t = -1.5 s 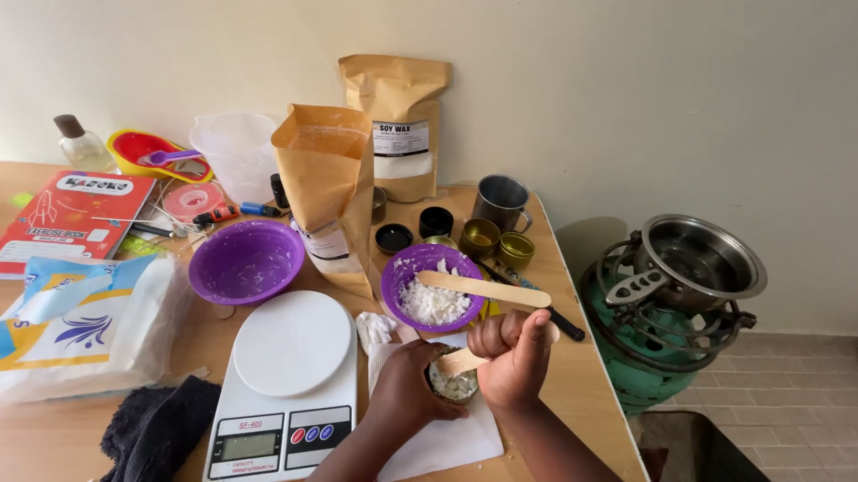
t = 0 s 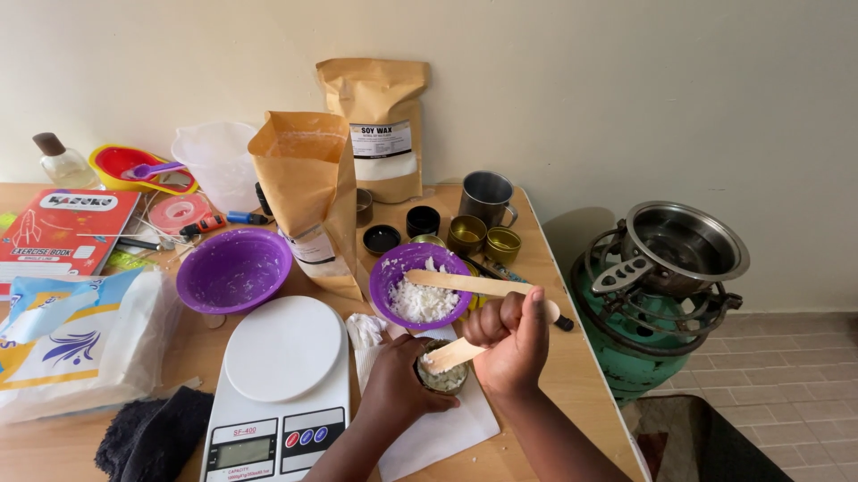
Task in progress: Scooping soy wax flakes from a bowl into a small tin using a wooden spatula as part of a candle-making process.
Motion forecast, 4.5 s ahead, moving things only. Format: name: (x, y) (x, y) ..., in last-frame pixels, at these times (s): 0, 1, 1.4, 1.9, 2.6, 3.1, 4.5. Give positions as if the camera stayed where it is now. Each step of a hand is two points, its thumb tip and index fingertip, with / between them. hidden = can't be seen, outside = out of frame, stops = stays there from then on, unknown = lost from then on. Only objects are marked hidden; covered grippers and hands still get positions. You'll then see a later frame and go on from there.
wooden spatula: (485, 340) (472, 357) (491, 334) (494, 334) (472, 350) (445, 363) (465, 340)
left hand: (459, 408)/(441, 350) (452, 407)/(440, 366) (467, 432)/(436, 337) (459, 409)/(427, 331) (460, 400)/(439, 381) (447, 395)/(433, 371) (460, 410)/(448, 367)
right hand: (537, 292)/(514, 335) (484, 344)/(478, 377) (535, 299)/(517, 338) (537, 295)/(517, 335) (492, 315)/(483, 353) (420, 358)/(414, 365) (479, 288)/(476, 336)

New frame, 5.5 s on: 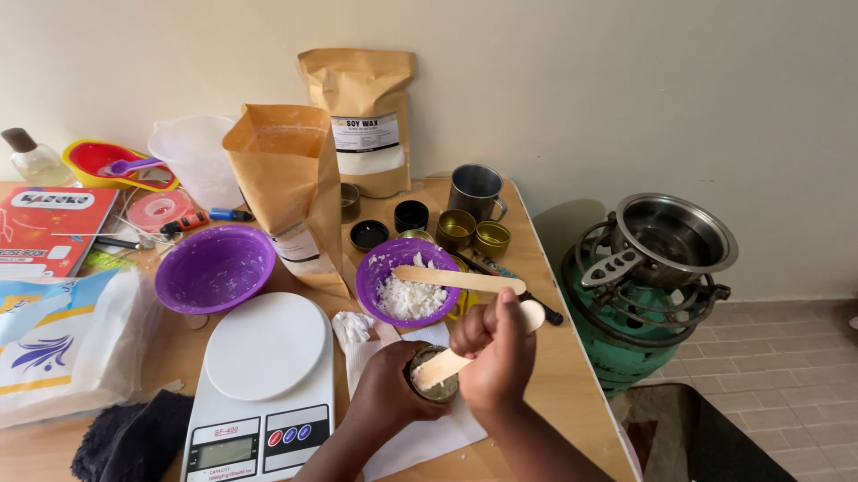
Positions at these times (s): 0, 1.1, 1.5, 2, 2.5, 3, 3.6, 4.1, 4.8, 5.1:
small gold tin: (434, 374) (435, 383) (434, 376) (431, 374) (425, 376) (428, 381) (426, 378) (430, 375) (425, 378) (421, 359)
wooden spatula: (476, 347) (472, 346) (485, 344) (465, 346) (452, 371) (456, 360) (458, 354) (475, 343) (462, 357) (434, 397)
left hand: (445, 411)/(438, 359) (444, 422)/(423, 344) (436, 420)/(424, 332) (449, 407)/(439, 363) (435, 414)/(435, 364) (432, 413)/(434, 374) (432, 414)/(434, 366) (436, 413)/(433, 363) (432, 409)/(433, 378) (432, 396)/(420, 388)
right hand: (507, 296)/(496, 343) (494, 307)/(490, 346) (507, 297)/(505, 339) (473, 301)/(477, 343) (442, 371)/(469, 394) (447, 335)/(467, 366) (446, 326)/(469, 355) (502, 287)/(500, 330) (469, 316)/(474, 356) (402, 403)/(437, 414)

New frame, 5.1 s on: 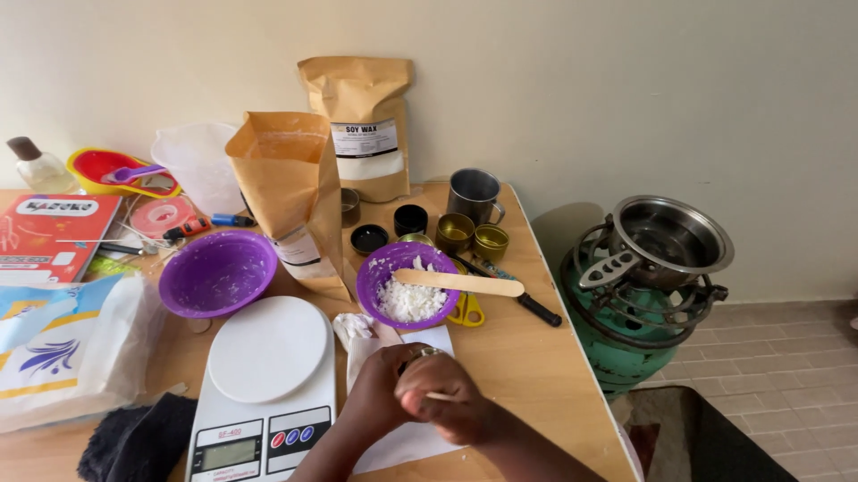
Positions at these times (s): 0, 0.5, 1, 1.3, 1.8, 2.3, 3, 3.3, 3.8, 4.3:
small gold tin: (421, 359) (424, 382) (427, 381) (430, 381) (428, 383) (420, 383) (425, 383) (439, 380) stops
wooden spatula: (434, 394) (447, 359) (446, 349) (453, 354) (450, 357) (429, 348) (444, 361) (469, 330) (428, 313) (483, 338)
left hand: (432, 395)/(421, 388) (432, 411)/(426, 381) (434, 413)/(433, 375) (439, 413)/(438, 368) (437, 415)/(434, 374) (436, 414)/(426, 386) (437, 414)/(428, 381) (444, 419)/(441, 363) (440, 414)/(445, 369) (443, 414)/(441, 371)
right hand: (403, 400)/(437, 411) (423, 355)/(420, 371) (426, 324)/(447, 355) (435, 325)/(459, 358) (440, 324)/(454, 361) (406, 329)/(428, 366) (426, 351)/(433, 377) (482, 294)/(485, 329) (401, 297)/(435, 335) (500, 282)/(500, 321)

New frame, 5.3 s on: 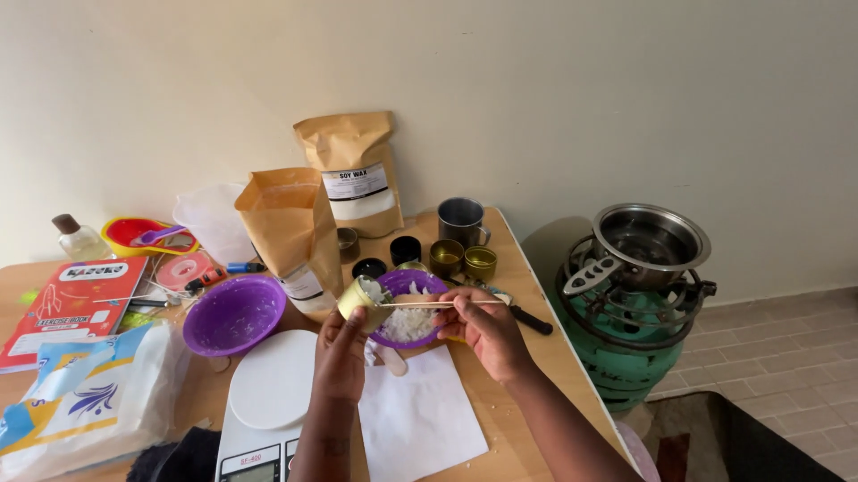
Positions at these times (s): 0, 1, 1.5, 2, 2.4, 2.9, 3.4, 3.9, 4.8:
small gold tin: (363, 303) (381, 310) (362, 304) (359, 312) (369, 313) (367, 304) (361, 312) (369, 310) (372, 315)
wooden spatula: (437, 304) (448, 312) (445, 305) (422, 344) (432, 328) (423, 339) (410, 359) (426, 336) (431, 338)
left hand: (358, 309)/(365, 287) (392, 326)/(360, 290) (358, 307)/(362, 294) (348, 318)/(357, 305) (377, 320)/(354, 292) (362, 317)/(340, 282) (355, 309)/(349, 289) (379, 318)/(352, 289) (378, 322)/(361, 290)
right hand: (459, 302)/(442, 301) (462, 307)/(448, 296) (466, 306)/(453, 293) (421, 350)/(410, 332) (436, 321)/(423, 312) (422, 348)/(416, 328) (405, 361)/(394, 338) (427, 340)/(421, 320) (428, 335)/(415, 319)

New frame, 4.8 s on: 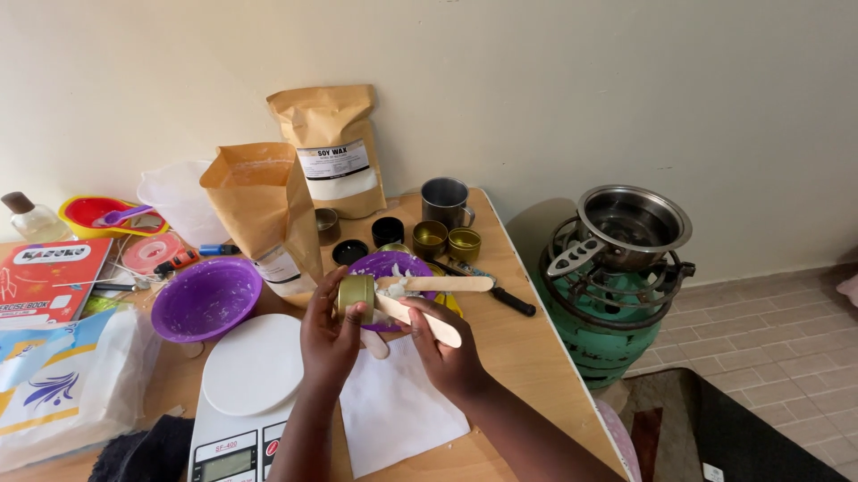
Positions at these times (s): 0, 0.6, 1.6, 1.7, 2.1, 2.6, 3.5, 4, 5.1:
small gold tin: (355, 297) (341, 291) (345, 294) (345, 294) (348, 296) (339, 302) (358, 271) (349, 272) (341, 283)
wooden spatula: (416, 320) (421, 309) (438, 296) (443, 293) (431, 303) (407, 320) (382, 329) (397, 329) (401, 321)
left hand: (361, 304)/(344, 271) (336, 294)/(322, 268) (335, 298)/(322, 269) (331, 298)/(320, 269) (338, 298)/(326, 269) (329, 292)/(327, 269) (337, 244)/(346, 252) (327, 249)/(335, 256) (326, 247)/(328, 272)
right hand: (413, 318)/(400, 301) (430, 311)/(421, 294) (467, 287)/(450, 287) (469, 285)/(450, 284) (454, 289)/(434, 292) (416, 312)/(395, 307) (391, 355)/(367, 325) (396, 336)/(384, 314) (402, 335)/(391, 319)

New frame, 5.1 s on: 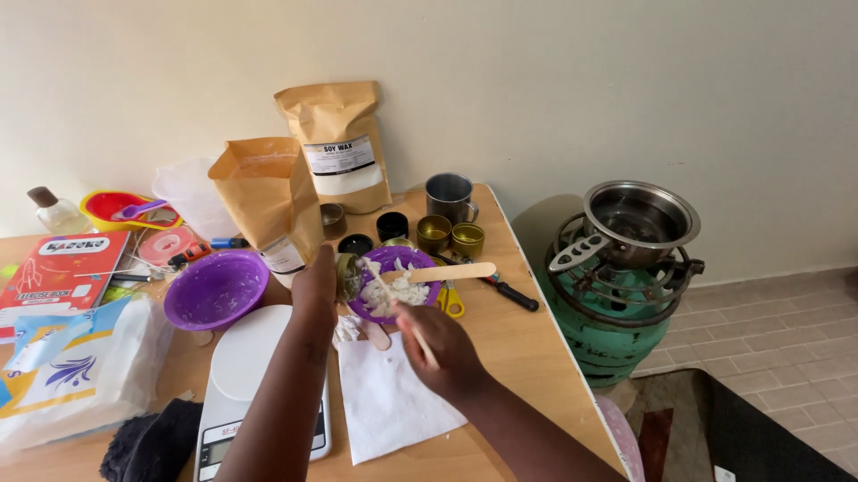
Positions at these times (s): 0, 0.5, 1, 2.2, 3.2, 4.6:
small gold tin: (346, 277) (340, 274) (345, 340) (395, 415) stops
wooden spatula: (402, 315) (439, 290) (439, 284) (438, 285) (445, 284) (320, 302)
left hand: (331, 242)/(334, 267) (312, 255)/(330, 271) (339, 326)/(347, 321) (387, 358)/(392, 343) (383, 293)/(387, 270) (331, 295)/(341, 299)
right hand: (403, 328)/(393, 312) (452, 285)/(438, 283) (442, 284)/(443, 287) (444, 283)/(441, 286) (451, 284)/(448, 286) (427, 341)/(426, 339)

